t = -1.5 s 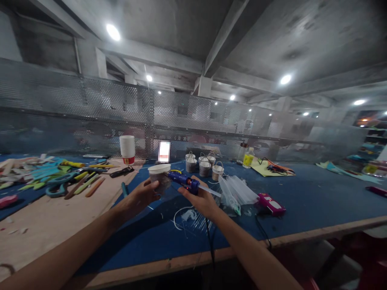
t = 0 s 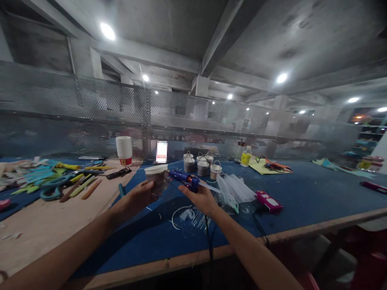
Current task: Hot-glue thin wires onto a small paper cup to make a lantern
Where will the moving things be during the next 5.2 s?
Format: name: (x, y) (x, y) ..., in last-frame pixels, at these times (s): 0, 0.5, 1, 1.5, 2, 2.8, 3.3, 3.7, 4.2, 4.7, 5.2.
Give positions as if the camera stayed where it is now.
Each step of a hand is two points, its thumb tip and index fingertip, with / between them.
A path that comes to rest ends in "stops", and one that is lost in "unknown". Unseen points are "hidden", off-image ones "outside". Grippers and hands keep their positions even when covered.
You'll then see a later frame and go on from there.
small paper cup with wires: (157, 178) (156, 178) (156, 178) (157, 178) (158, 178) (161, 181) (161, 181) (161, 182) stops
blue hot glue gun: (187, 181) (188, 180) (189, 180) (189, 187) (184, 194) stops
left hand: (155, 181)/(164, 178) (155, 181)/(165, 178) (154, 181)/(165, 177) (156, 181)/(161, 178) (160, 183)/(163, 177) (162, 184)/(166, 181) (161, 182)/(166, 182) (160, 182)/(168, 180) (161, 183)/(169, 180) (161, 185)/(171, 181) (163, 183)/(169, 179)
right hand: (180, 187)/(182, 185) (180, 186)/(181, 183) (181, 184)/(180, 179) (190, 192)/(194, 186) (175, 185)/(177, 179) (171, 185)/(172, 183) (175, 181)/(175, 180) (177, 176)/(178, 178) stops

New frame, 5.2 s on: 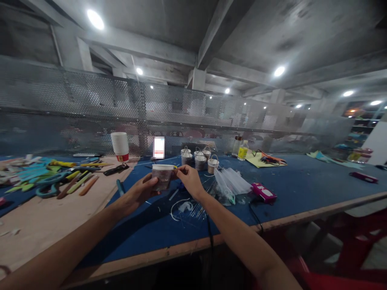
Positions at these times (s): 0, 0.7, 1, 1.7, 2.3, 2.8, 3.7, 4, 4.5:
small paper cup with wires: (162, 177) (160, 176) (160, 176) (160, 176) (158, 175) (152, 170) stops
blue hot glue gun: (181, 187) (181, 187) (181, 187) (181, 187) (184, 187) (185, 186) (186, 165) (182, 172) (182, 173)
left hand: (161, 177)/(167, 174) (165, 179)/(168, 177) (164, 180)/(169, 177) (160, 176)/(169, 175) (158, 175)/(164, 176) (151, 171)/(158, 169) stops
right hand: (174, 170)/(176, 172) (172, 173)/(173, 174) (173, 174)/(174, 175) (171, 174)/(172, 174) (172, 173)/(172, 175) (187, 192)/(191, 183) (180, 170)/(181, 176) (174, 177)/(181, 187) (173, 178)/(173, 178)

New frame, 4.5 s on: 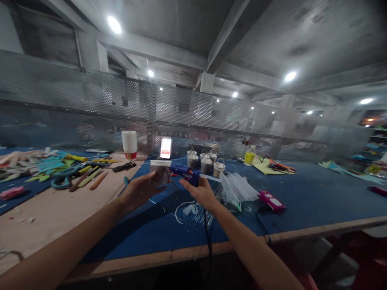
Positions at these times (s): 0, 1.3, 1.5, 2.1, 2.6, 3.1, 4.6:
right hand: (180, 180)/(180, 180) (182, 180)/(181, 175) (181, 180)/(180, 176) (182, 179)/(181, 178) (182, 178)/(181, 175) (182, 179)/(181, 175) (191, 179)/(196, 176)

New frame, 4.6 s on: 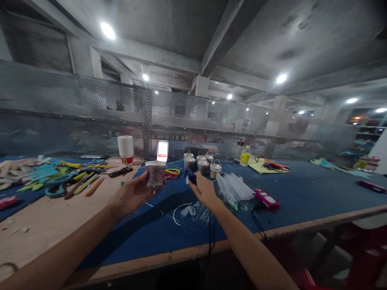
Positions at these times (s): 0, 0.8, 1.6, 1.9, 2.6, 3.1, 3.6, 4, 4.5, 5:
small paper cup with wires: (155, 174) (159, 178) (161, 182) (161, 181) (162, 182) stops
blue hot glue gun: (190, 176) hidden (185, 190) stops
left hand: (151, 173)/(158, 169) (161, 179)/(168, 176) (166, 180)/(169, 177) (166, 180)/(169, 177) (166, 181)/(170, 178) (165, 182)/(171, 180) (163, 183)/(169, 180) (161, 183)/(169, 180) (165, 184)/(172, 180) (170, 185)/(173, 182)
right hand: (188, 181)/(193, 178) (170, 183)/(173, 178) (174, 182)/(173, 182) (175, 177)/(176, 179) (176, 176)/(177, 179) (176, 176)/(177, 179) (176, 176)/(177, 179) (176, 176)/(177, 179) (177, 175)/(179, 179) (174, 179)/(176, 181)

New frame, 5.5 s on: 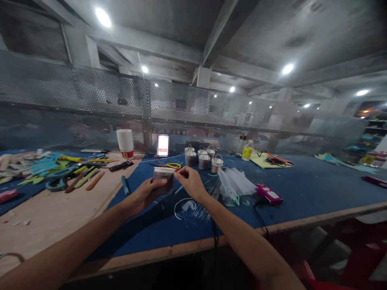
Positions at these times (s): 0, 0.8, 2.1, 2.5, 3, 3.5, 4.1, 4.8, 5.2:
small paper cup with wires: (163, 179) (162, 178) (145, 164) (154, 170) (156, 173) stops
blue hot glue gun: (185, 185) (185, 185) (198, 162) (189, 169) (184, 177) stops
left hand: (170, 180)/(173, 177) (168, 177)/(172, 174) (152, 166)/(153, 161) (156, 171)/(163, 171) (159, 174)/(166, 176) (161, 175)/(166, 177) (160, 174)/(165, 178) (159, 174)/(165, 179) (158, 174)/(166, 175)
right hand: (174, 173)/(177, 176) (176, 172)/(176, 175) (195, 168)/(194, 167) (181, 176)/(183, 178) (177, 185)/(182, 184) (176, 186)/(181, 185) (177, 186)/(185, 188) stops

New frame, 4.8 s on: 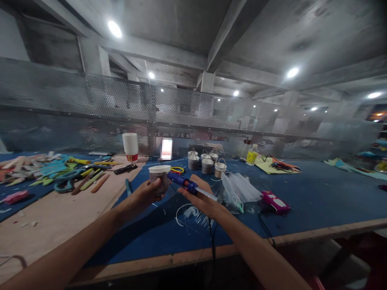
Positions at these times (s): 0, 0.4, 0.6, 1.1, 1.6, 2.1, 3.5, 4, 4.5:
blue hot glue gun: (186, 185) (187, 184) (187, 184) (189, 183) (190, 181) (192, 181) (194, 191) stops
left hand: (162, 178)/(168, 183) (161, 178)/(169, 179) (160, 178)/(169, 178) (159, 178)/(169, 178) (156, 177)/(167, 178) (154, 176)/(166, 178) (162, 185)/(167, 175) (164, 182)/(169, 177) (163, 183)/(171, 179)
right hand: (180, 191)/(188, 193) (181, 189)/(188, 191) (181, 189)/(190, 191) (182, 188)/(189, 190) (183, 186)/(192, 188) (183, 186)/(187, 185) (164, 184)/(171, 180) (173, 182)/(174, 180) (178, 174)/(178, 177)

